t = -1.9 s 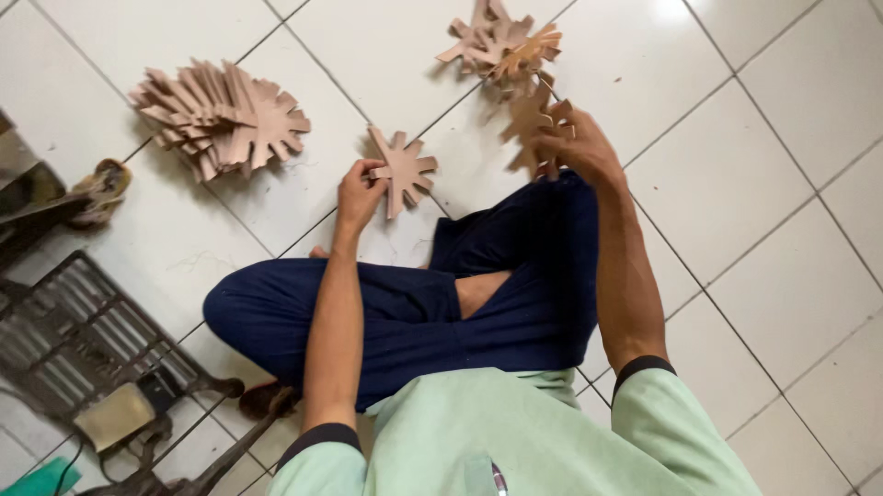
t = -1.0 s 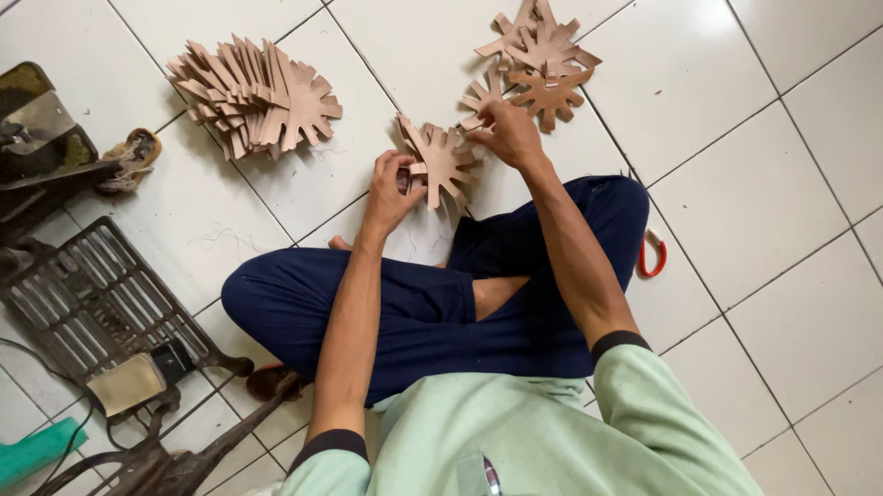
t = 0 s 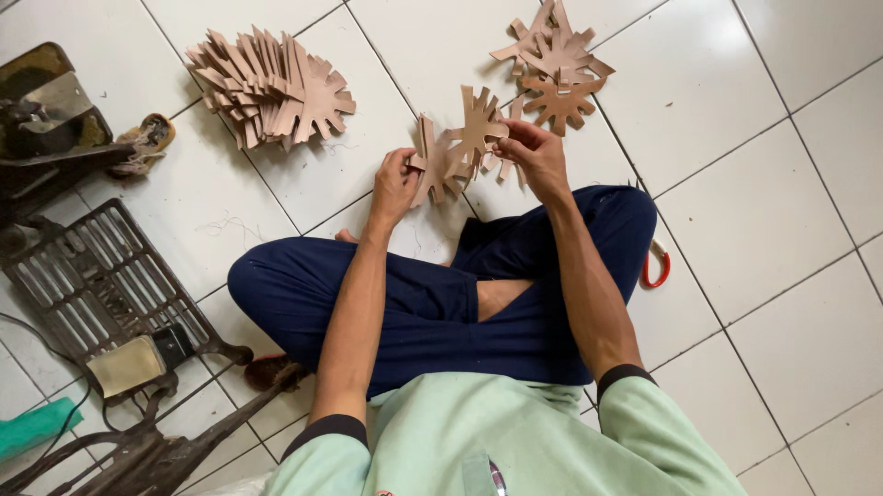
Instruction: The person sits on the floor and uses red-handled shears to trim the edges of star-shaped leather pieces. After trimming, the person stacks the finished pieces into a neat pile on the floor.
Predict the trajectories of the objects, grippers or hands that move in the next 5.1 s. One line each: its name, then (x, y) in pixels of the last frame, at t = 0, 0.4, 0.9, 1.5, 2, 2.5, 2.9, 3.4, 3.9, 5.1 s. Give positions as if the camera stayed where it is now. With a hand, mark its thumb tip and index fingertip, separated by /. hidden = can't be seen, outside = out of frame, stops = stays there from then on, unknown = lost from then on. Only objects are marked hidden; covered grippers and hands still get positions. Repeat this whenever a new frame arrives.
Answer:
small stack of star-shaped leather pieces: (433, 163) (438, 164) (440, 161) (440, 168) (442, 165) (445, 167) (441, 167) (440, 166) (434, 168) (326, 93)
tan star-shaped leather piece: (476, 130) (442, 163) (443, 161) (443, 168) (445, 163) (448, 165) (444, 166) (442, 166) hidden hidden
pale star-shaped leather piece: (504, 149) (504, 149) (504, 149) (504, 149) (504, 149) (504, 149) (504, 149) (520, 121) (435, 164) hidden
left hand: (418, 164)/(418, 139) (422, 168)/(420, 139) (426, 174)/(427, 143) (421, 174)/(421, 149) (423, 174)/(424, 148) (425, 164)/(425, 148) (427, 173)/(425, 144) (422, 180)/(419, 144) (413, 165)/(417, 143) (334, 109)/(289, 40)
right hand: (498, 134)/(494, 115) (462, 173)/(465, 152) (460, 172)/(459, 153) (473, 161)/(470, 139) (465, 164)/(469, 149) (463, 172)/(462, 155) (455, 179)/(453, 161) (503, 114)/(510, 96) (460, 181)/(456, 169) (439, 116)/(446, 87)

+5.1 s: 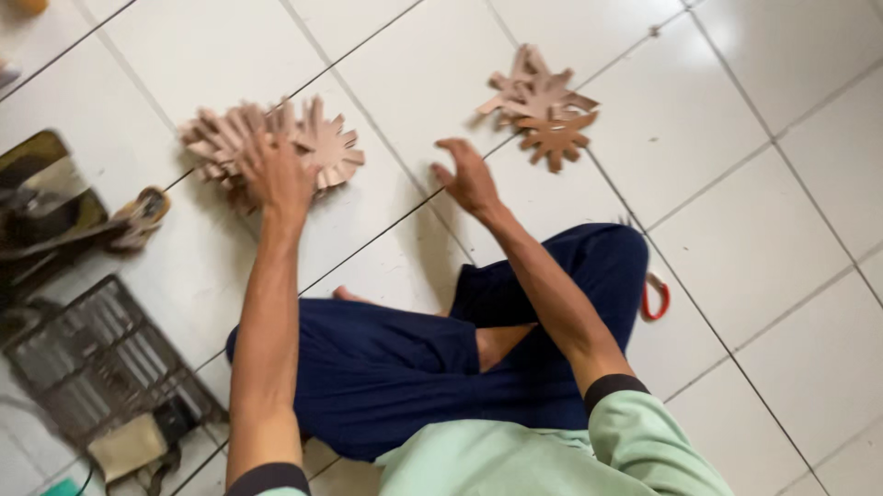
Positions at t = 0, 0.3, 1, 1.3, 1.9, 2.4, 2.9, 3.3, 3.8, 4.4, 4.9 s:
darker brown star-shaped leather piece: (556, 139) (555, 127) (587, 144) (583, 157) (528, 167) (502, 192) hidden hidden hidden hidden hidden
tan star-shaped leather piece: (544, 96) (530, 97) (498, 178) (483, 174) (473, 175) (476, 193) (504, 168) (557, 138) (466, 176) (471, 178) (470, 185)
tan star-shaped leather piece: (513, 94) (510, 100) (511, 196) (521, 218) stops
left hand: (326, 162)/(279, 103) (427, 125)/(403, 90) (480, 183)/(476, 151) (484, 177)/(468, 154) (462, 164)/(453, 154) (440, 184)/(451, 173) (469, 185)/(466, 167) (455, 195)/(438, 176) (442, 189)/(439, 158) (443, 191)/(444, 165) (450, 185)/(450, 165)
right hand: (430, 163)/(435, 136) (511, 153)/(532, 116) (597, 152)/(606, 136) (587, 162)/(577, 154) (533, 176)/(535, 161) (493, 193)/(503, 179) (509, 190)/(516, 179) (555, 164)/(548, 152) (476, 196)/(475, 166) (488, 179)/(477, 163) (479, 188)/(475, 169)

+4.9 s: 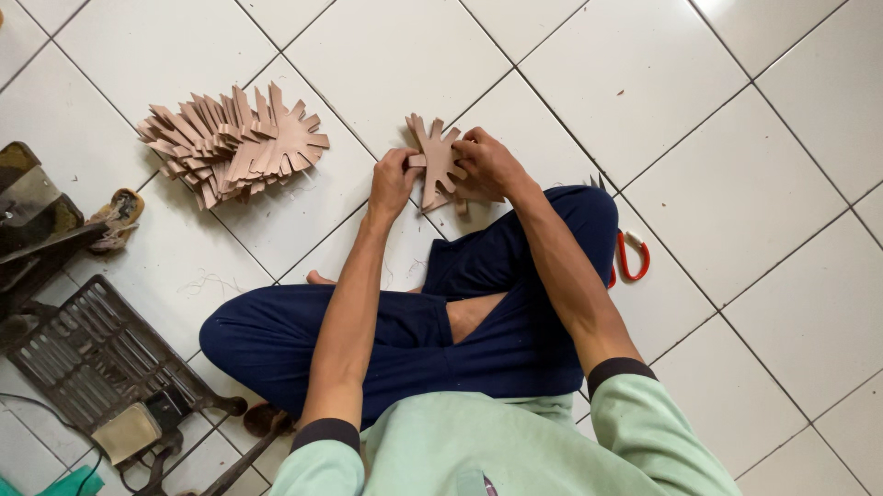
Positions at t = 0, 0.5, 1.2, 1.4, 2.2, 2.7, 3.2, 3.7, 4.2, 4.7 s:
large stack of star-shaped leather pieces: (233, 143) (233, 143) (233, 143) (233, 143) (266, 156) (318, 184) (294, 185) (292, 188) (172, 117) (71, 69)
tan star-shaped leather piece: (437, 158) (505, 97) (441, 179) (387, 129) hidden hidden hidden hidden hidden hidden
tan star-shaped leather piece: (464, 189) (458, 177) (422, 192) (344, 144) hidden hidden hidden hidden hidden hidden
left hand: (424, 161)/(421, 141) (456, 193)/(443, 183) (428, 185)/(421, 165) (362, 159)/(337, 133) (266, 141)/(245, 142) (350, 179)/(286, 149) (333, 170)/(261, 135) (301, 138)/(235, 121) (237, 126)/(222, 93) (85, 90)/(83, 37)
right hand: (450, 162)/(445, 142) (526, 109)/(523, 90) (456, 178)/(453, 162) (407, 144)/(404, 124) (313, 155)/(321, 129) (350, 203)/(362, 171) (332, 209)/(349, 174) (320, 219)/(317, 151) (285, 165)/(289, 108) (322, 183)/(319, 155)

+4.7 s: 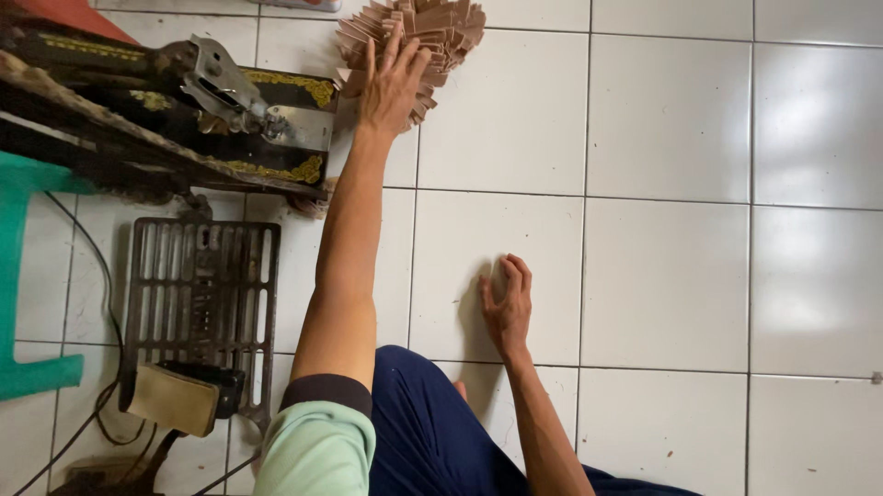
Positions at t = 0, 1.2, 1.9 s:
left hand: (393, 60)/(436, 33) (473, 187)/(456, 159) (483, 296)/(485, 281)
right hand: (483, 278)/(504, 259) (474, 267)/(489, 248) outside

